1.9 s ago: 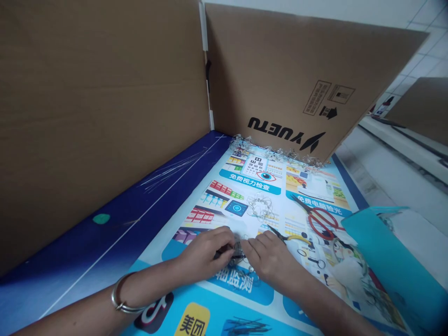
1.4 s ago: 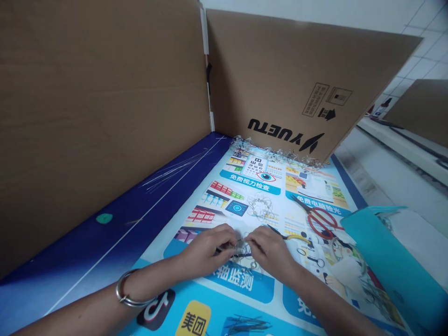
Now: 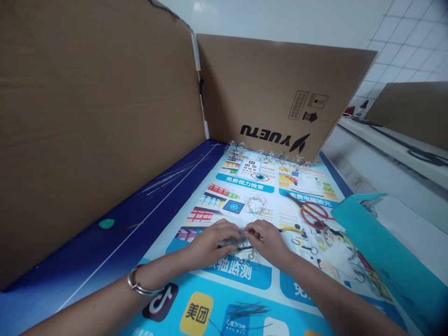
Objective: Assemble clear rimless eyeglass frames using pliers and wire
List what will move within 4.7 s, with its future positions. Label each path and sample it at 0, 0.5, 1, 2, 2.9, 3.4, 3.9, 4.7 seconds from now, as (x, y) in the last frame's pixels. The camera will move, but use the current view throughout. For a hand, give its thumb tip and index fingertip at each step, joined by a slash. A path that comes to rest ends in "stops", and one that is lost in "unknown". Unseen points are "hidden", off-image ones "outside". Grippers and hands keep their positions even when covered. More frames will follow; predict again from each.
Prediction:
left hand: (236, 247)/(244, 242) (233, 246)/(242, 236) (231, 248)/(237, 240) (232, 244)/(236, 239) (230, 237)/(235, 232) (231, 239)/(238, 239) (232, 238)/(240, 232) (233, 241)/(247, 238)
right hand: (249, 234)/(245, 232) (252, 245)/(252, 246) (253, 249)/(256, 255) (253, 241)/(250, 245) stops

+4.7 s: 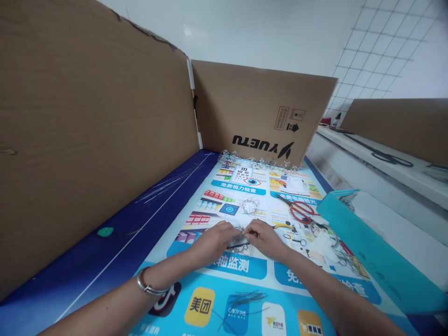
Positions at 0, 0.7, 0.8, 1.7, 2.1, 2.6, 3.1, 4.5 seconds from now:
right hand: (247, 235)/(247, 238) (260, 237)/(257, 237) (260, 237)/(256, 235) (252, 249)/(245, 243) (250, 247)/(246, 241) (254, 244)/(249, 244) (255, 244)/(248, 243) (247, 241)/(243, 239)

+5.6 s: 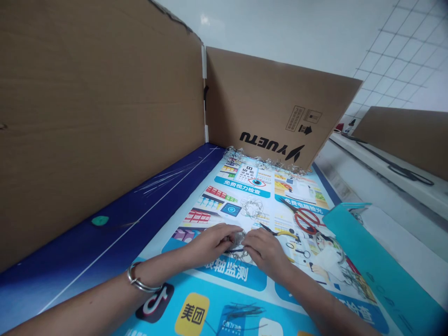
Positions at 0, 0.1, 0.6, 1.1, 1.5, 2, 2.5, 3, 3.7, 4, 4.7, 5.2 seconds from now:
clear beaded wire frame piece: (237, 243) (237, 242) (236, 242) (238, 241) (237, 241) (237, 240) (237, 240) (238, 241) (240, 242) (235, 237) (214, 208) (218, 193)
left hand: (230, 241)/(243, 231) (230, 242)/(244, 233) (233, 255)/(243, 228) (236, 254)/(243, 227) (236, 251)/(242, 229) (234, 250)/(241, 232) (234, 246)/(242, 231) (233, 246)/(242, 233) (230, 239)/(234, 239) (226, 231)/(227, 234) (209, 203)/(209, 205) (214, 184)/(213, 180)
right hand: (248, 247)/(242, 244) (248, 247)/(240, 244) (248, 248)/(241, 247) (249, 246)/(240, 243) (250, 245)/(244, 240) (251, 244)/(246, 230) (250, 244)/(245, 232) (252, 245)/(246, 233) (260, 240)/(253, 235) (259, 240)/(253, 234) (247, 254)/(244, 254) (247, 252)/(244, 252)

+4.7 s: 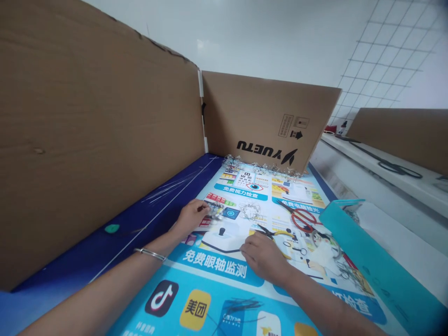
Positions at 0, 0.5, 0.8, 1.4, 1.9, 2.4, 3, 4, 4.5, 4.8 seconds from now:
clear beaded wire frame piece: (214, 212) (218, 199) (218, 197) (218, 194) (220, 195) (221, 195) (221, 197) (220, 198) (220, 198) (222, 195)
left hand: (209, 208)/(209, 210) (214, 190)/(212, 187) unknown
right hand: (245, 252)/(242, 252) (244, 250)/(242, 250) (245, 251)/(243, 253) (247, 254)/(244, 253) (245, 254)/(240, 251) (242, 252)/(239, 244) (243, 250)/(241, 242) (247, 250)/(244, 247) stops

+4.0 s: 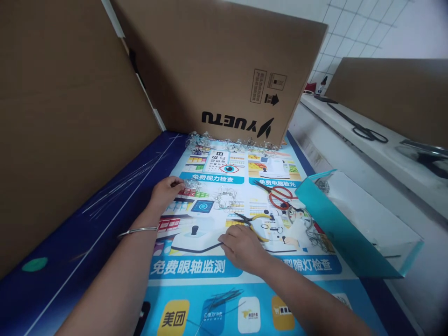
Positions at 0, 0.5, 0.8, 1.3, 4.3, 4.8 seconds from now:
clear beaded wire frame piece: (189, 189) (188, 188) (182, 184) (178, 182) (167, 183) (167, 183)
left hand: (185, 185)/(184, 184) (185, 184)/(185, 183) (186, 180)/(185, 177) (186, 178)/(187, 175) (159, 169)/(163, 170) (160, 169)/(164, 170)

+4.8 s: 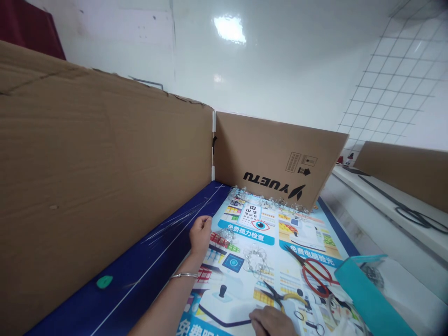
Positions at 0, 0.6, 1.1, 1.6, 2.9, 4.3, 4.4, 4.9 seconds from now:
clear beaded wire ring: (256, 260) (256, 260) (257, 262) (258, 264) (258, 266) (260, 268) (261, 269) (260, 272)
left hand: (211, 218)/(212, 219) (228, 226)/(229, 227) (257, 255)/(261, 251) (258, 255)/(259, 258) (255, 253)/(256, 258) (249, 256)/(257, 257) stops

